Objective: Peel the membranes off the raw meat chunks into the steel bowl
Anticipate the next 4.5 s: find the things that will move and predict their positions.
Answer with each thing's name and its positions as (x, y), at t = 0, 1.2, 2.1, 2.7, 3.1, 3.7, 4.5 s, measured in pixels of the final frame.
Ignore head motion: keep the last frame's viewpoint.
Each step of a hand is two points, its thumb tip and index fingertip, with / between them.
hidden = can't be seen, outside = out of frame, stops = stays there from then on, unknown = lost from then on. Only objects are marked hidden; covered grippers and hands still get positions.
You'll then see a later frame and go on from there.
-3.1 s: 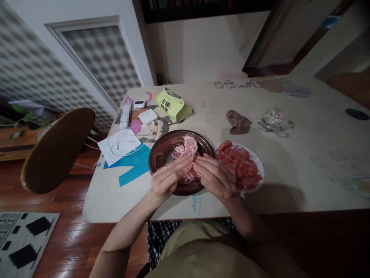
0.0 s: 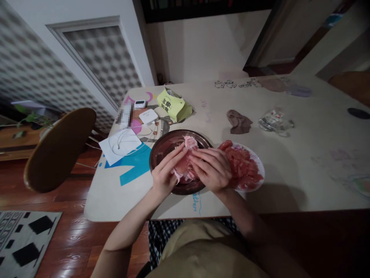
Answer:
raw meat chunk with white membrane: (183, 164) (181, 163) (184, 164) (180, 163) (186, 160) (187, 166) (177, 156)
left hand: (179, 165)/(187, 151) (185, 167)/(185, 154) (187, 168)/(189, 158) (189, 168)/(181, 150) (188, 167)/(185, 155) (184, 169)/(192, 161) (181, 159)/(173, 151)
right hand: (193, 161)/(187, 157) (190, 161)/(186, 161) (196, 156)/(193, 156) (192, 160)/(188, 159) (190, 161)/(188, 155) (202, 156)/(192, 159) (194, 154)/(190, 153)

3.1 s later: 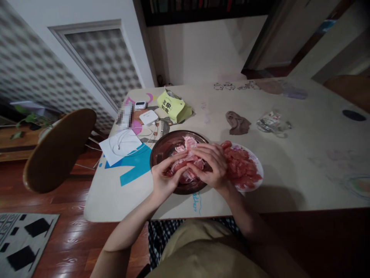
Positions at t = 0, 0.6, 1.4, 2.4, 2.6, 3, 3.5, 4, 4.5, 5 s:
raw meat chunk with white membrane: (186, 160) (187, 166) (177, 156) (182, 154) (182, 157) (184, 164) (189, 167) stops
left hand: (188, 167)/(186, 155) (184, 168)/(192, 161) (181, 159)/(174, 151) (178, 157)/(174, 145) (182, 159)/(182, 152) (185, 164)/(187, 163) (181, 167)/(191, 168) (184, 163)/(188, 159) (178, 167)/(191, 166) (185, 163)/(189, 157)
right hand: (190, 160)/(189, 154) (202, 155)/(192, 159) (194, 154)/(190, 153) (198, 153)/(192, 148) (189, 157)/(187, 156) (192, 162)/(189, 162) (194, 162)/(192, 166) (194, 161)/(190, 164) (194, 163)/(192, 166) (193, 164)/(189, 164)

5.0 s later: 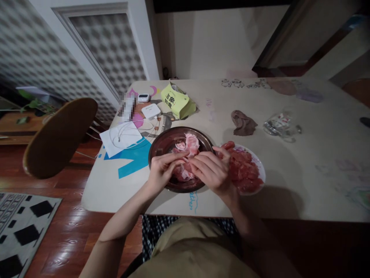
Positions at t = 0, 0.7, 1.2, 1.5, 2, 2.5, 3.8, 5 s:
left hand: (183, 161)/(189, 155) (183, 160)/(179, 156) (186, 166)/(189, 163) (185, 165)/(182, 147) (189, 168)/(185, 163) (186, 165)/(187, 158) (178, 168)/(189, 167) (187, 165)/(187, 159)
right hand: (192, 163)/(188, 162) (191, 160)/(188, 161) (195, 159)/(191, 163) (193, 164)/(186, 160) (192, 166)/(187, 163) (192, 162)/(187, 161) (195, 171)/(188, 166) (194, 161)/(191, 161)

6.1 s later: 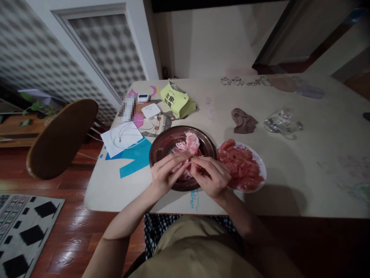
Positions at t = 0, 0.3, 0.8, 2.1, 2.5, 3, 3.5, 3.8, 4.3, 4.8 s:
raw meat chunk with white membrane: (188, 163) (189, 161) (185, 160) (188, 155) (191, 143) (190, 141) (194, 149) (191, 151) stops
left hand: (186, 166)/(190, 158) (186, 167)/(193, 161) (187, 164)/(188, 151) (188, 162)/(190, 145) (188, 143)/(187, 139) (185, 144)/(184, 141) (187, 149)/(186, 144) (182, 152)/(187, 145) (172, 155)/(186, 147) (177, 153)/(187, 145)
right hand: (194, 161)/(189, 160) (198, 159)/(194, 158) (191, 164)/(186, 157) (194, 156)/(190, 151) (200, 146)/(192, 140) (192, 143)/(186, 134) (199, 148)/(191, 144) (199, 151)/(188, 148) stops

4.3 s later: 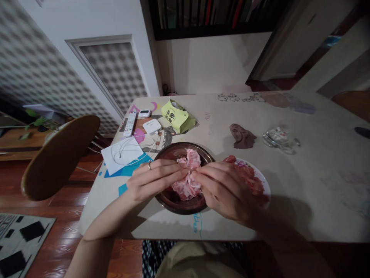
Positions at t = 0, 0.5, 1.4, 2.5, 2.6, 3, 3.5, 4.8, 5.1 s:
raw meat chunk with white membrane: (193, 179) (195, 179) hidden (199, 180) (200, 181) (200, 183) (199, 180) (199, 176) (200, 175)
left hand: (175, 180)/(189, 174) (181, 178)/(191, 172) (175, 176)/(188, 172) (180, 174)/(192, 166) (179, 175)/(192, 167) (182, 175)/(193, 168) (191, 175)/(191, 164) (188, 170)/(185, 150) (190, 172)/(188, 151)
right hand: (204, 181)/(190, 176) (203, 179)/(191, 175) (215, 169)/(207, 163) (199, 176)/(192, 168) (198, 175)/(192, 168) (199, 178)/(192, 172) (199, 181)/(192, 174) (195, 171)/(190, 163) (195, 167)/(192, 163)

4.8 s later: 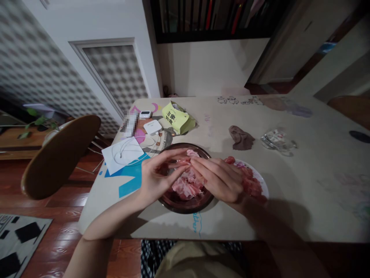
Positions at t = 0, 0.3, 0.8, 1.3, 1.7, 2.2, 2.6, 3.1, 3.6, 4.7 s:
raw meat chunk with white membrane: (199, 175) (200, 174) (203, 170) hidden hidden hidden hidden (203, 166) (200, 166) (186, 166)
small red meat piece: (182, 164) (183, 164) (183, 165) (179, 156) (214, 165) (236, 175) hidden hidden hidden hidden
left hand: (189, 169)/(186, 150) (191, 171)/(189, 151) (192, 173)/(193, 157) (181, 162)/(182, 143) (214, 171)/(224, 155) (234, 182)/(247, 177) (208, 177)/(226, 167) (200, 179)/(199, 167) (190, 178)/(195, 161) (187, 172)/(185, 161)
right hand: (196, 171)/(191, 162) (196, 167)/(192, 163) (199, 163)/(197, 159) (202, 169)/(194, 165) (200, 190)/(196, 188) (221, 200)/(221, 196) (226, 180)/(224, 177) (201, 171)/(204, 157) (194, 172)/(196, 173) (194, 172)/(190, 171)

